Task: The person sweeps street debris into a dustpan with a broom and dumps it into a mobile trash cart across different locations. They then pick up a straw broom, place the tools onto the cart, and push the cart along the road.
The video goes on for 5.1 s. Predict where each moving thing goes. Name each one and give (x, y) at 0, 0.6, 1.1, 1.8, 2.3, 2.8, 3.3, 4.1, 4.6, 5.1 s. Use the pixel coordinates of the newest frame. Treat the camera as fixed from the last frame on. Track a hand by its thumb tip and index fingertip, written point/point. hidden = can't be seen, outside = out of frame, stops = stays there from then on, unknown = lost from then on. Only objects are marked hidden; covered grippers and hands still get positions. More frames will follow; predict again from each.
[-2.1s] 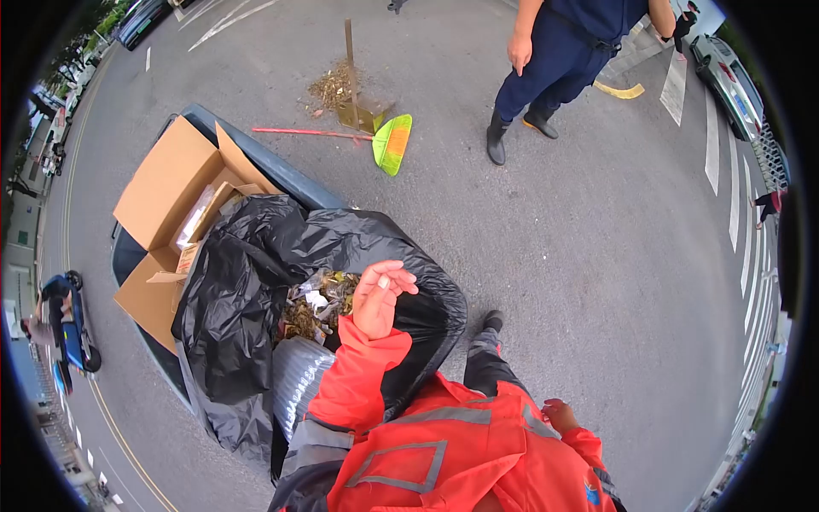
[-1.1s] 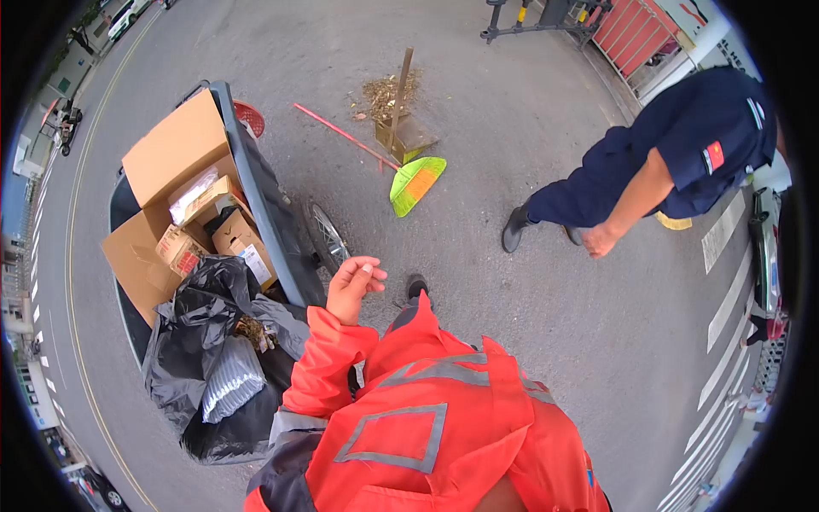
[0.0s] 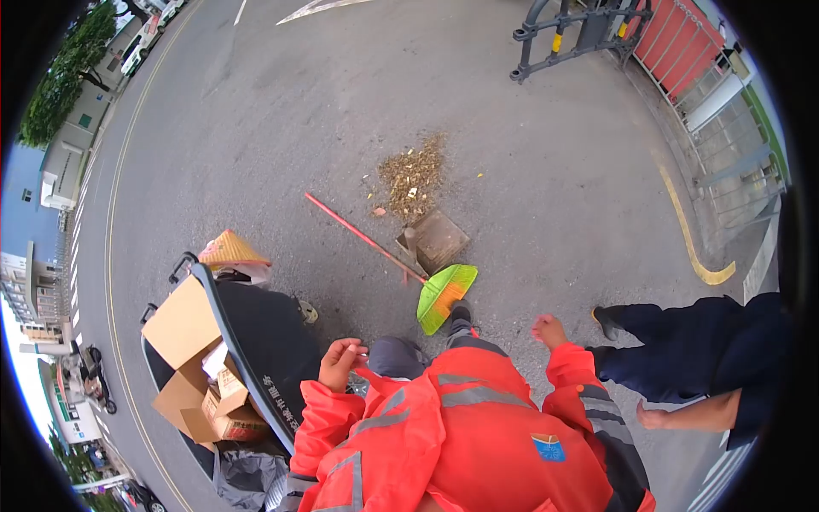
green broom with red handle: (381, 250) (381, 250) (381, 250) (363, 250) (363, 250) (463, 331) (448, 328) (319, 296) (357, 217) (311, 169)
metal dustpan with long wooden handle: (431, 243) (431, 243) (431, 243) (431, 243) (431, 243) (434, 245) (441, 240) (291, 198) (286, 235) (327, 280)
left hand: (352, 347)/(358, 342) (321, 231)/(324, 234) (373, 249)/(371, 251) (379, 251)/(376, 251) (361, 260)/(357, 253) (431, 278)/(411, 272) (388, 228)/(383, 234) (159, 301)/(169, 306) (171, 287)/(176, 294) (218, 257)/(218, 266)
right hand: (536, 322)/(532, 323) (471, 370)/(475, 374) (475, 334)/(481, 339) (491, 315)/(498, 317) (404, 266)/(405, 272) (500, 363)/(492, 359) (488, 390)/(486, 386) (346, 300)/(340, 291) (389, 211)/(382, 206) (337, 161)/(334, 157)

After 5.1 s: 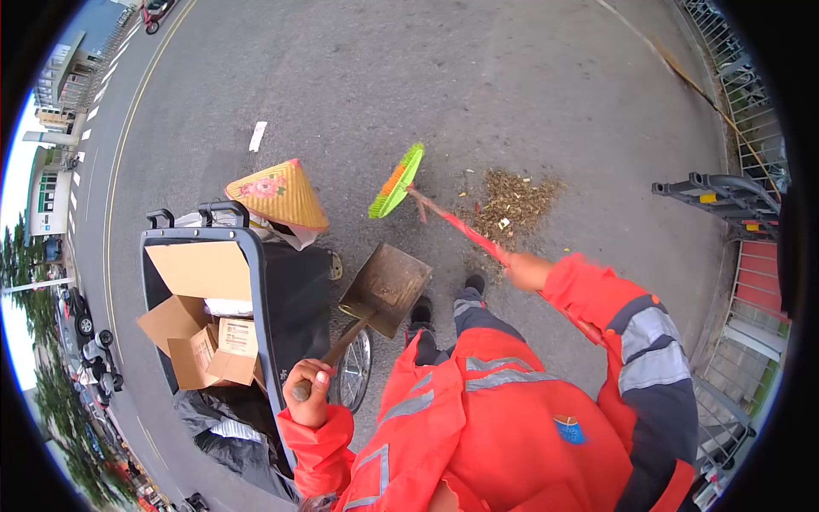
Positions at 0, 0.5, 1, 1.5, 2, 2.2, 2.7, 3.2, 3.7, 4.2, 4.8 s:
green broom with red handle: (463, 228) (515, 225) (566, 200) (586, 225) (586, 218) (600, 227) (592, 220) (587, 207) (591, 222) (605, 233) (605, 230)
metal dustpan with long wooden handle: (385, 291) (406, 286) (425, 238) (438, 190) (439, 172) (443, 167) (461, 154) (471, 154) (467, 146) (486, 151) (520, 172)
pile of dry leaves and debris: (512, 207) (512, 207) (512, 207) (521, 205) (541, 183) (551, 184) (535, 185) (535, 185) (545, 193) (555, 200) (559, 205)
left hand: (325, 374)/(321, 382) (368, 344)/(360, 355) (430, 262)/(419, 269) (437, 183)/(424, 181) (444, 153)/(438, 148) (459, 148)/(455, 141) (485, 131)/(485, 122) (486, 115)/(486, 106) (512, 120)/(512, 111) (545, 153)/(547, 143) (572, 177)/(576, 168)
right hand: (508, 272)/(503, 248) (566, 269)/(557, 251) (581, 256)/(583, 238) (593, 294)/(595, 268) (580, 267)/(583, 262) (606, 291)/(601, 273) (582, 269)/(588, 259) (555, 258)/(562, 252) (558, 257)/(566, 252) (574, 272)/(576, 264) (569, 271)/(574, 269)

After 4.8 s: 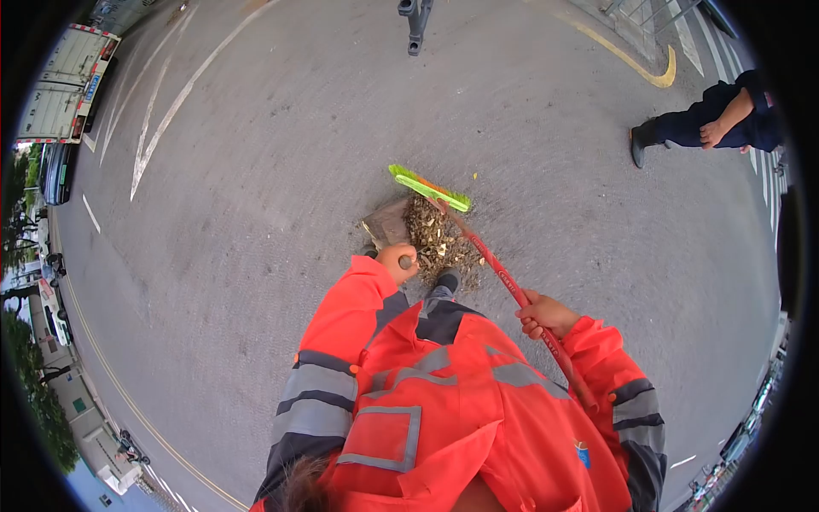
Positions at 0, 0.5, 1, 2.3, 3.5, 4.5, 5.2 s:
green broom with red handle: (484, 250) (446, 240) (456, 246) (449, 324) (419, 291) (366, 318) (362, 300)
metal dustpan with long wooden handle: (389, 228) (382, 199) (375, 191) (395, 202) (398, 177) (365, 186) (369, 150)
pile of dry leaves and debris: (436, 233) (426, 213) (409, 214) (400, 210) (414, 206) (398, 201) (392, 184)
left hand: (415, 267)/(406, 263) (408, 245)/(398, 238) (351, 238)/(339, 234) (355, 229)/(346, 218) (360, 205)/(356, 193) (334, 166)/(334, 160) (317, 109)/(317, 110)
right hand: (517, 317)/(515, 301) (495, 330)/(489, 307) (446, 324)/(463, 305) (429, 396)/(442, 382) (373, 361)/(388, 346) (294, 371)/(325, 361) (312, 314)/(333, 315)

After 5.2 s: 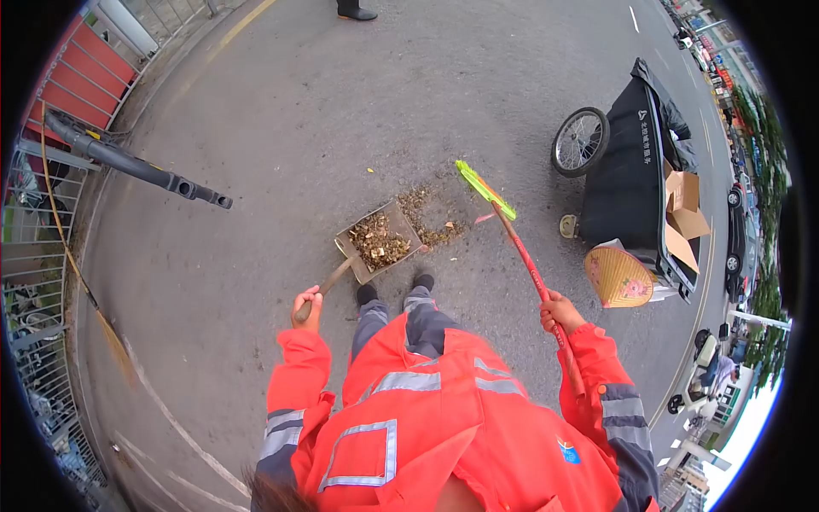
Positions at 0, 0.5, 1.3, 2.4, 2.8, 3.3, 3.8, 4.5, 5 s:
green broom with red handle: (529, 262) (514, 229) (455, 205) (492, 247) (534, 239) (530, 260) (546, 257) (522, 262) (496, 273)
metal dustpan with long wooden handle: (377, 243) (387, 239) (331, 277) (328, 299) (347, 277) (396, 240) (426, 226) (426, 226) (417, 229)
pile of dry leaves and debris: (380, 242) (390, 236) (334, 274) (330, 298) (350, 274) (398, 239) (426, 225) (428, 225) (419, 230)
left hand: (316, 294)/(315, 296) (291, 302)/(299, 306) (267, 359)/(271, 357) (270, 365)/(274, 365) (283, 328)/(288, 331) (347, 265)/(342, 272) (418, 244)/(408, 247) (439, 256)/(428, 258) (425, 255)/(416, 256)
right hand: (539, 308)/(538, 291) (522, 264)/(522, 259) (497, 240)/(489, 231) (557, 271)/(533, 253) (586, 278)/(574, 254) (561, 304)/(557, 279) (563, 312)/(564, 303) (568, 323)/(554, 314) (540, 327)/(529, 317)

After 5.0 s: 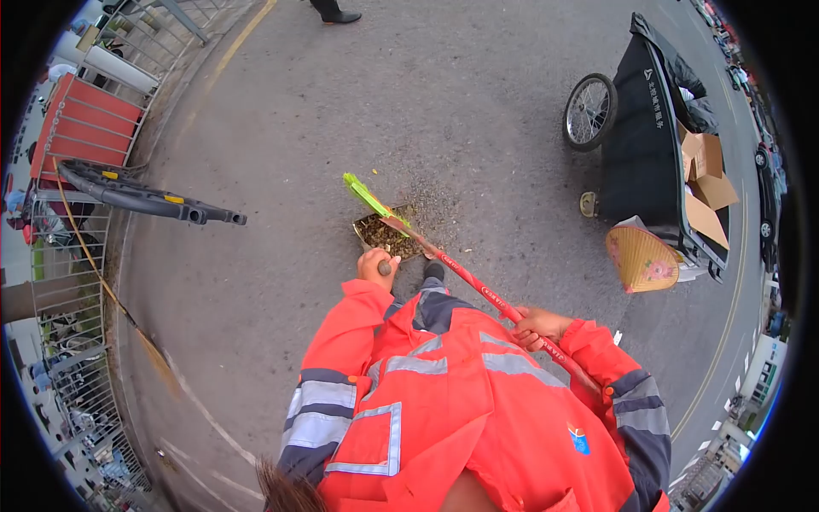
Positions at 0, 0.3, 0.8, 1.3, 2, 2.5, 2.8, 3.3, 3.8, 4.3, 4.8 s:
green broom with red handle: (466, 275) (474, 247) (452, 273) (455, 251) (485, 262) (439, 295) (439, 267) (444, 295) (442, 310) (417, 296) (400, 292)
metal dustpan with long wooden handle: (386, 236) (386, 239) (373, 247) (373, 245) (366, 245) (360, 252) (363, 252) (356, 258) (338, 257) stops
pile of dry leaves and debris: (389, 236) (389, 238) (376, 246) (375, 243) (368, 244) (362, 255) (365, 252) (357, 258) (340, 256) stops
left hand: (397, 260)/(387, 262) (355, 260)/(349, 262) (362, 256)/(354, 259) (356, 265)/(350, 265) (340, 272)/(334, 272) (349, 273)/(341, 270) (339, 279)/(332, 278) (330, 275)/(324, 274) (335, 284)/(327, 283) (332, 290)/(325, 289) (318, 287)/(312, 286)
right hand: (516, 332)/(505, 321) (522, 317)/(514, 302) (517, 329)/(503, 317) (500, 301)/(498, 292) (511, 321)/(512, 312) (495, 351)/(487, 343) (482, 317)/(477, 305) (509, 368)/(499, 355) (463, 361)/(463, 351) (463, 370)/(453, 354) (467, 375)/(454, 355)

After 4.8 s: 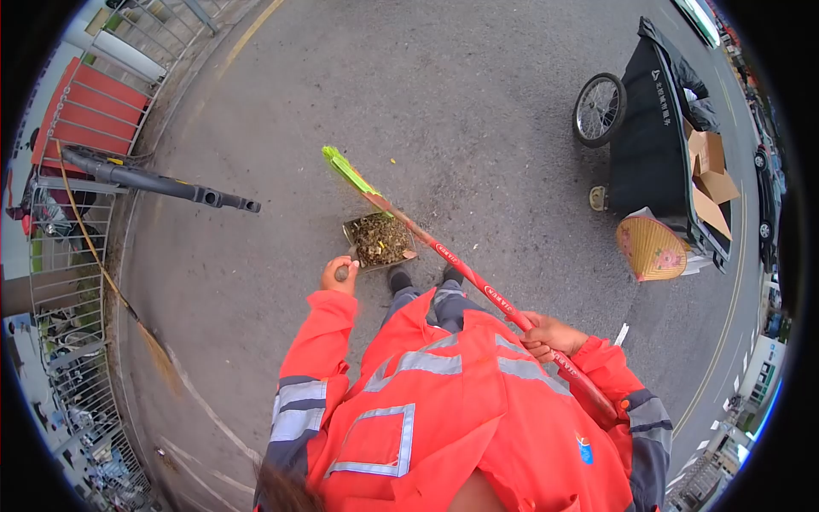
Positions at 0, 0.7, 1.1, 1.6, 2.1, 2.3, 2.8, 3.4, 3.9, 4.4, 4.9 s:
green broom with red handle: (456, 262) (515, 277) (552, 297) (606, 329) (658, 325) (661, 321) (668, 248) (672, 201) (668, 211) (662, 215) (647, 174)
metal dustpan with long wooden handle: (379, 241) (354, 251) (352, 247) (472, 238) (697, 186) (731, 139) hidden (729, 85) hidden (647, 94) (518, 145)
pile of dry leaves and debris: (380, 239) (357, 249) (356, 244) (478, 239) (700, 187) (733, 142) hidden hidden hidden hidden hidden
left hand: (356, 266)/(349, 265) (316, 289)/(309, 287) (349, 276)/(338, 274) (430, 196)/(414, 210) unknown
right hand: (526, 343)/(510, 325) (538, 331)/(543, 325) (569, 345)/(571, 347) (604, 338)/(606, 342) (665, 328)/(661, 331) (666, 325)/(660, 328) (670, 275)/(665, 274) (679, 250)/(675, 248) (674, 257)/(669, 259) (671, 250)/(667, 255) (680, 214)/(676, 218)

